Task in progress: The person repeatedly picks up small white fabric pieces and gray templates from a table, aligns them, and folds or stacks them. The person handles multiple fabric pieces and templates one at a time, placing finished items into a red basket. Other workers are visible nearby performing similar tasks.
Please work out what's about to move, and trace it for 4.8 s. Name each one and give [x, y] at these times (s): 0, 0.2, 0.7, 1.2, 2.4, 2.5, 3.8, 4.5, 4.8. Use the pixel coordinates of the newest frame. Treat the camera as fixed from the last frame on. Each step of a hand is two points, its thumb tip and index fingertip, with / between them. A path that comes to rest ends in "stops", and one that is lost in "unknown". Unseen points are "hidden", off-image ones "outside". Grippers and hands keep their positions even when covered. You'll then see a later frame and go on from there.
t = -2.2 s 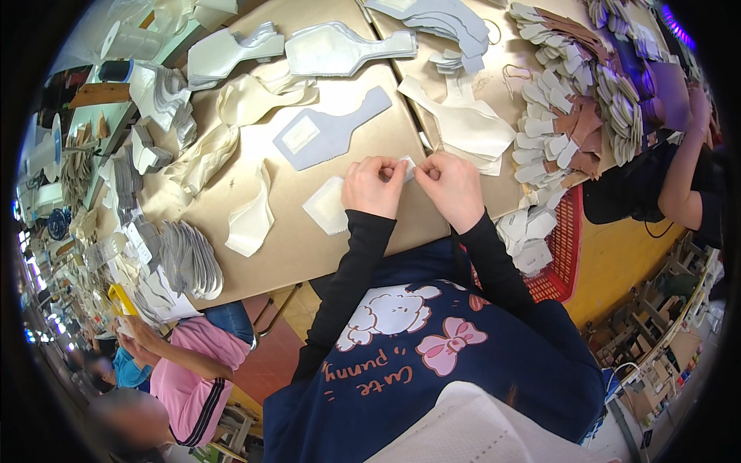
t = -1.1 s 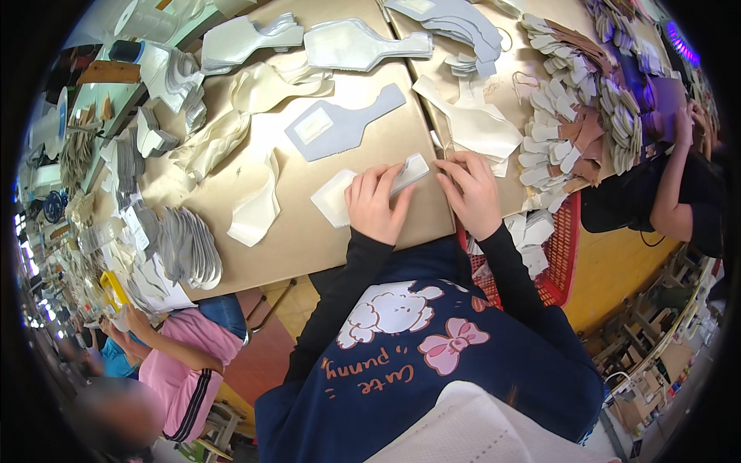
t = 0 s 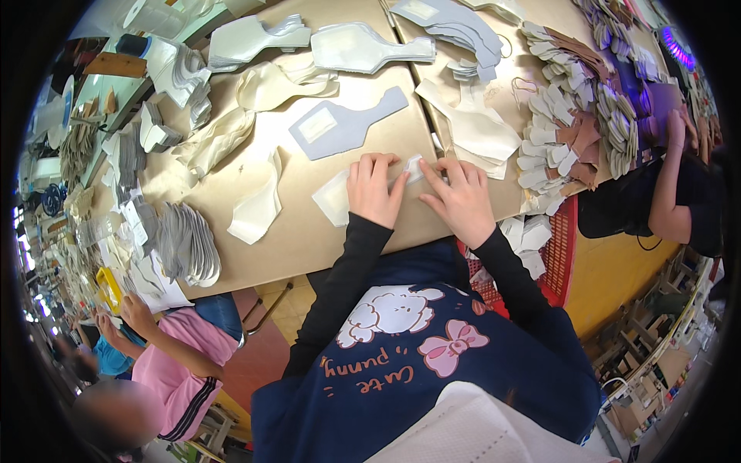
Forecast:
gray fabric piece with white lining attached: [352, 192] [357, 193] [350, 202] [356, 222] [286, 226] [288, 225] [353, 48] stops
gray bottle-shaped fabric piece: [343, 125] [343, 125] [343, 125] [343, 125] [343, 125] [343, 125] [343, 125] [344, 125] [321, 201]
white fabric lining piece: [257, 207] [257, 207] [257, 207] [257, 207] [257, 207] [257, 207] [257, 207] [273, 197] [257, 206]
left hand: [407, 177]/[396, 160] [400, 200]/[394, 166] [385, 209]/[386, 193] [353, 246]/[335, 205] [279, 245]/[242, 210] [278, 241]/[242, 207] [257, 213]/[251, 200] [286, 218]/[274, 212] [262, 221]/[256, 215]
right hand: [426, 198]/[422, 161] [425, 197]/[420, 159] [413, 192]/[412, 178] [359, 192]/[343, 193] [283, 230]/[294, 238] [288, 233]/[298, 240] [381, 80]/[385, 72] [376, 145]/[374, 114] [364, 177]/[351, 130]

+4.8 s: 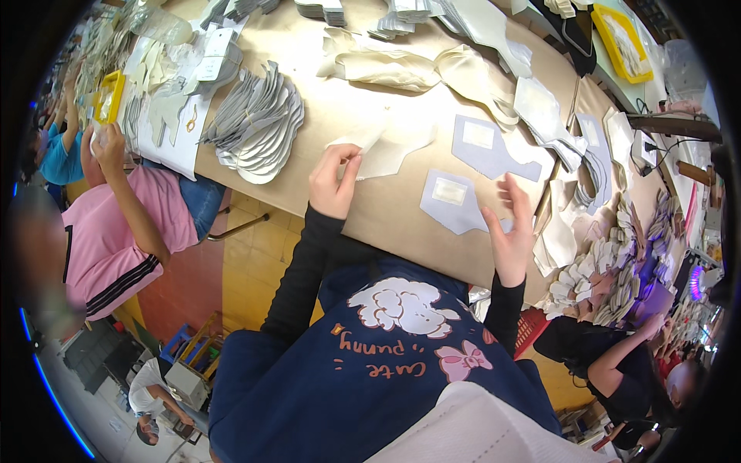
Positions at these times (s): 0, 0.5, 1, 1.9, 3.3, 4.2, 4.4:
gray bottle-shaped fabric piece: [460, 206] [453, 203] [453, 203] [453, 203] [461, 209] [477, 213] [479, 212]
white fabric lining piece: [365, 148] [420, 219] [455, 210] [452, 202] [454, 203] [444, 202] [442, 200]
left hand: [360, 166]/[363, 157] [402, 217]/[404, 204] [411, 195]/[415, 183] [416, 195]/[412, 174] [422, 204]/[429, 173] [450, 223]/[464, 192] [447, 222]/[467, 200]
right hand: [483, 209]/[504, 171] [438, 226]/[425, 206] [452, 215]/[451, 195] [444, 201]/[444, 183] [474, 217]/[472, 200] [491, 229]/[499, 206] [494, 227]/[500, 206]

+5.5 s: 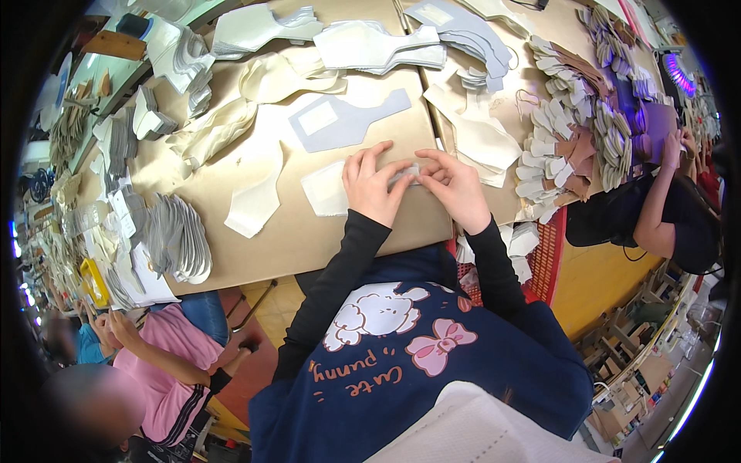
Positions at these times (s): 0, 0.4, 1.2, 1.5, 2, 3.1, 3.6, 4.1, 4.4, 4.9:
gray bottle-shaped fabric piece: [351, 188] [348, 188] [341, 188] [341, 188] [341, 188] [346, 189] [348, 202] [348, 215] [354, 217] [337, 88]
white fabric lining piece: [348, 186] [345, 187] [338, 188] [338, 188] [338, 188] [344, 188] [346, 199] [349, 213] [355, 215] [330, 85]
left hand: [408, 178]/[404, 168] [407, 171]/[401, 171] [402, 176]/[393, 176] [403, 177]/[394, 177] [405, 177]/[394, 176] [394, 200]/[394, 176] [388, 216]/[382, 185] [376, 228]/[363, 191] [368, 231]/[359, 197] [258, 205]/[240, 182]
right hand: [423, 179]/[419, 154] [425, 183]/[424, 175] [417, 184]/[418, 188] [417, 186]/[419, 189] [416, 186]/[422, 191] [408, 201]/[421, 168] [411, 190]/[404, 168] [372, 204]/[367, 202] [383, 205]/[375, 200] [439, 73]/[430, 62]

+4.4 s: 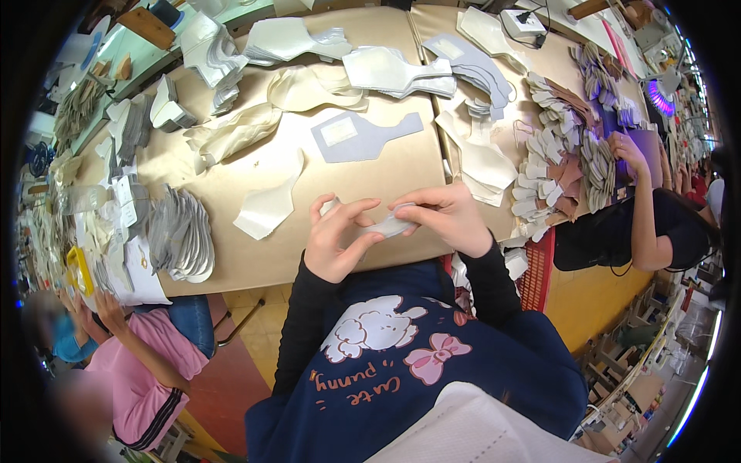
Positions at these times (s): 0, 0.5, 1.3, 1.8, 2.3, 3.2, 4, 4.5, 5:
gray bottle-shaped fabric piece: [373, 221] [370, 102] [377, 59] [385, 57] stops
white fabric lining piece: [373, 220] [363, 98] [377, 58] [385, 55] stops
gray bottle-shaped fabric piece: [359, 138] [359, 138] [359, 138] [359, 138] [359, 138] [359, 138] [359, 138] [355, 136] [364, 198]
white fabric lining piece: [270, 206] [270, 206] [270, 206] [270, 206] [270, 206] [270, 206] [270, 206] [267, 195] [394, 228]
left hand: [381, 237]/[376, 204] [275, 206]/[262, 180] [359, 215]/[362, 212] [356, 212]/[360, 209] [335, 216]/[337, 212] [330, 216]/[331, 210] [300, 206]/[288, 190] [281, 196]/[275, 192] [375, 244]/[376, 236]
right hand: [399, 212]/[391, 208] [455, 99]/[447, 89] [431, 69]/[413, 45] [434, 81]/[417, 70] [389, 197]/[378, 173] [382, 204]/[378, 181] [397, 211]/[390, 187] [358, 163]/[351, 136] [419, 215]/[392, 212]

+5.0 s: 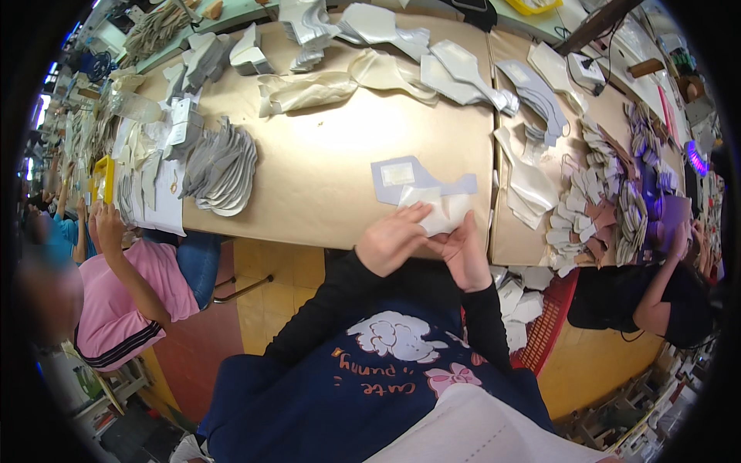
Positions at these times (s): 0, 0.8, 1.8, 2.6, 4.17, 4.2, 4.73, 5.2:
gray bottle-shaped fabric piece: [413, 183] [414, 183] [428, 206] stops
white fabric lining piece: [438, 212] [446, 235] [468, 202] [423, 199] [423, 206] [424, 206] [433, 202] [435, 202]
left hand: [411, 231]/[415, 223] [406, 210]/[414, 198] [412, 222]/[413, 208] [386, 197]/[384, 185] [401, 212]/[399, 196] [400, 213]/[399, 196] [416, 218]/[422, 202] [424, 222]/[435, 201]
right hand: [461, 215]/[436, 206] [462, 232]/[458, 223] [474, 209]/[472, 191] [428, 206]/[425, 193] [434, 213]/[429, 198] [437, 213]/[431, 199] [470, 216]/[460, 209] [477, 214]/[473, 198]

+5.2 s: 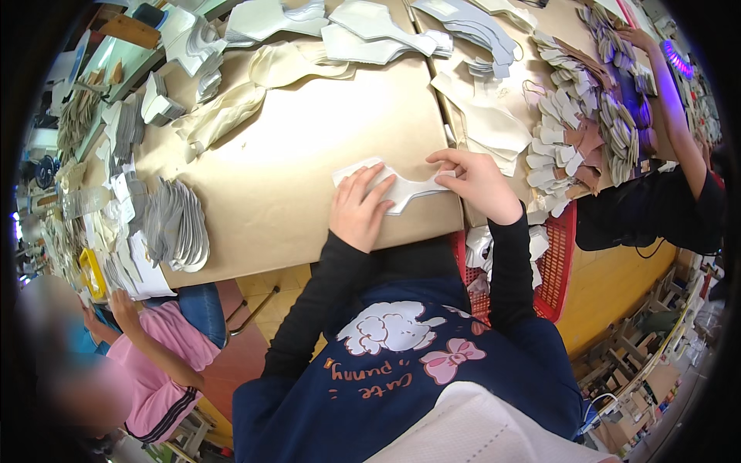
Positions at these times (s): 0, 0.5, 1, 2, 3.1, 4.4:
gray bottle-shaped fabric piece: [388, 190] [373, 189] [371, 186] [378, 190] [369, 181] [368, 183]
white fabric lining piece: [386, 186] [371, 186] [368, 184] stops
left hand: [388, 203]/[391, 178] [367, 207]/[396, 194] [397, 204]/[417, 185] [361, 188]/[360, 187] [423, 185]/[421, 177] [425, 184]/[426, 170]
right hand: [441, 179]/[431, 162] [436, 192]/[431, 174] [434, 190]/[432, 169] [438, 211]/[432, 197] [446, 203]/[444, 196] [439, 199]/[438, 188]

